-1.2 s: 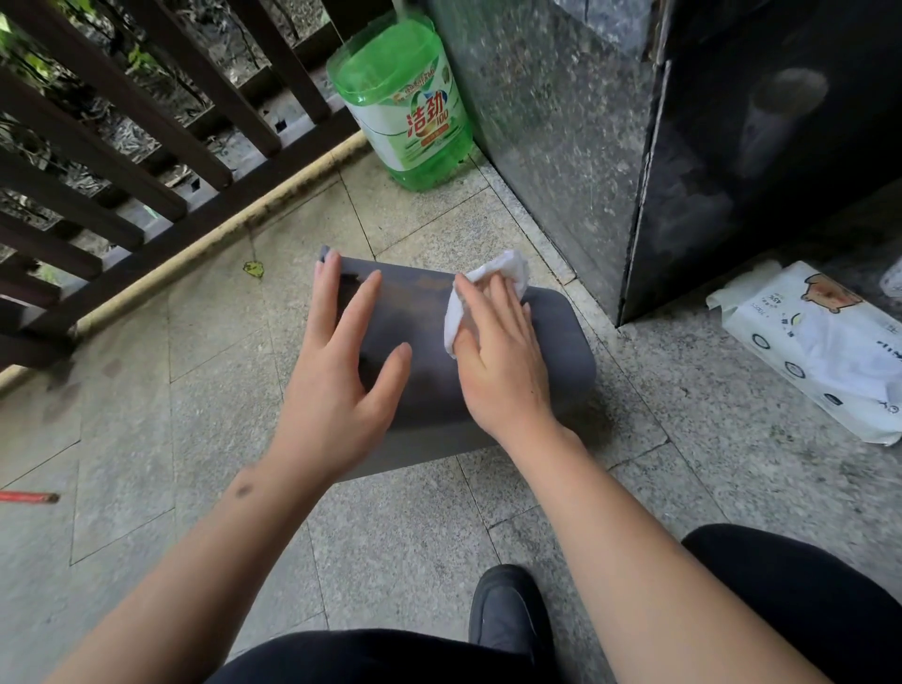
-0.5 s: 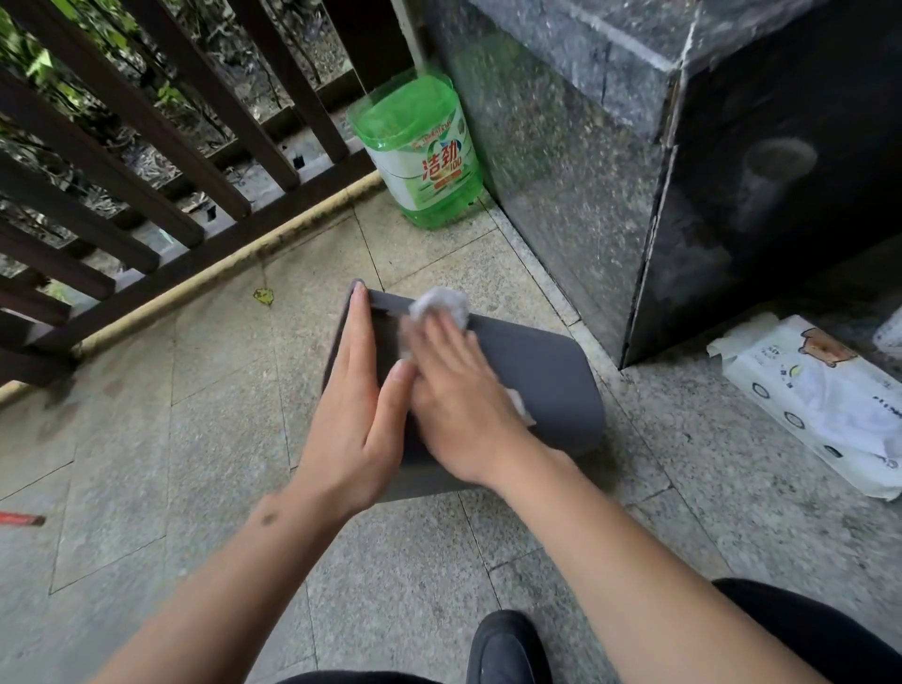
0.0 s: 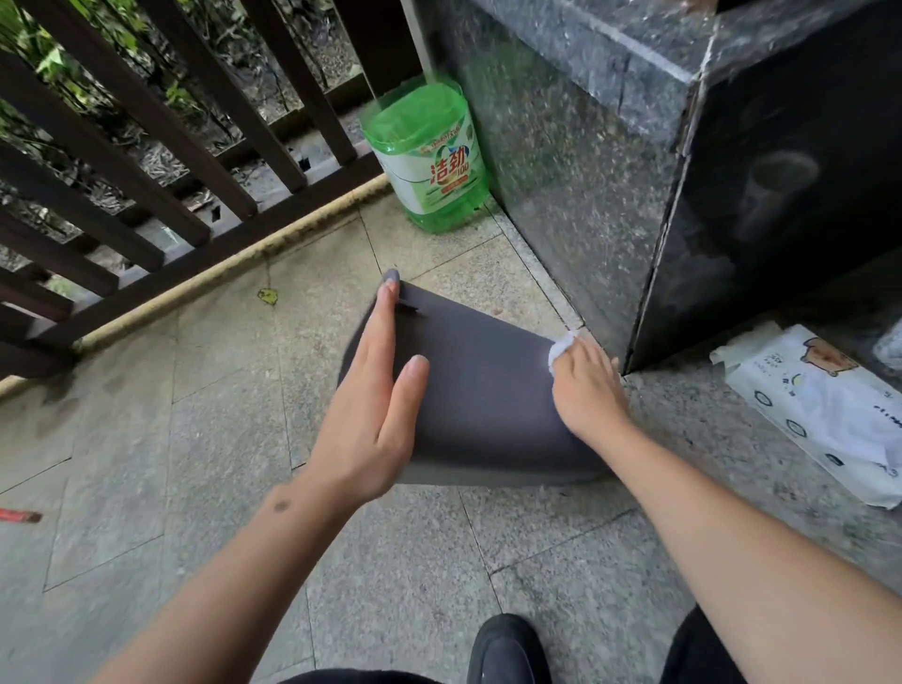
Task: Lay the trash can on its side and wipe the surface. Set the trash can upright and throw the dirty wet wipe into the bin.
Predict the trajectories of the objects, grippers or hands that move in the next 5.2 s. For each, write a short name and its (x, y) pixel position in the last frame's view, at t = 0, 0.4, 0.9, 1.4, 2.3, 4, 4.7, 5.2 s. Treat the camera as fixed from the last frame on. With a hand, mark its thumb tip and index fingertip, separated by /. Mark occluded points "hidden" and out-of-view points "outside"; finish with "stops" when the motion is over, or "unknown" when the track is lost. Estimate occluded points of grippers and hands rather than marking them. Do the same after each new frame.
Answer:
gray plastic trash can: (465, 388) (485, 392) (478, 393) (464, 403) (486, 391) (454, 416) (425, 243) (425, 222)
white wet wipe: (567, 351) (445, 305) (435, 325) (438, 308) (594, 368) hidden hidden (530, 244)
left hand: (415, 352)/(387, 286) (413, 343)/(376, 283) (408, 349)/(371, 289) (407, 344)/(370, 291) (427, 326)/(419, 277) (412, 350)/(411, 340) (398, 322)/(421, 312) (446, 298)/(445, 291)
right hand: (569, 356)/(560, 356) (422, 359)/(418, 302) (429, 373)/(415, 323) (444, 293)/(423, 291) (590, 372)/(606, 358) unknown

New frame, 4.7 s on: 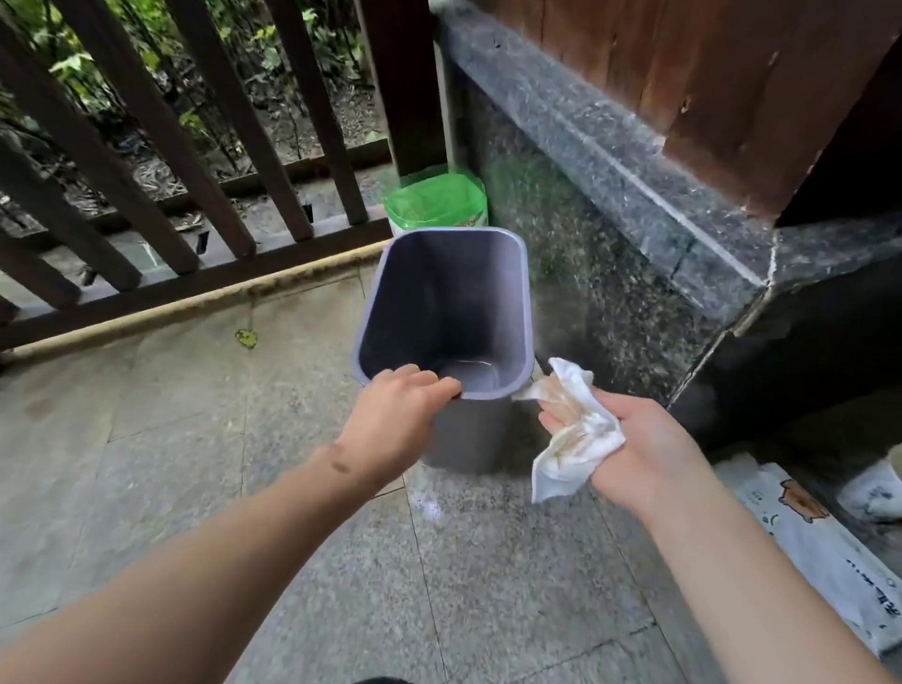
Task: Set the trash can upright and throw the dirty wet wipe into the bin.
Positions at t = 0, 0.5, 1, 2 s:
gray plastic trash can: (448, 338) (447, 314) (469, 317) (468, 316)
white wet wipe: hidden (559, 365) (577, 373) (502, 288)
left hand: (409, 415)/(435, 408) (458, 393)/(461, 388) (484, 380)/(492, 380) (495, 288)/(513, 302)

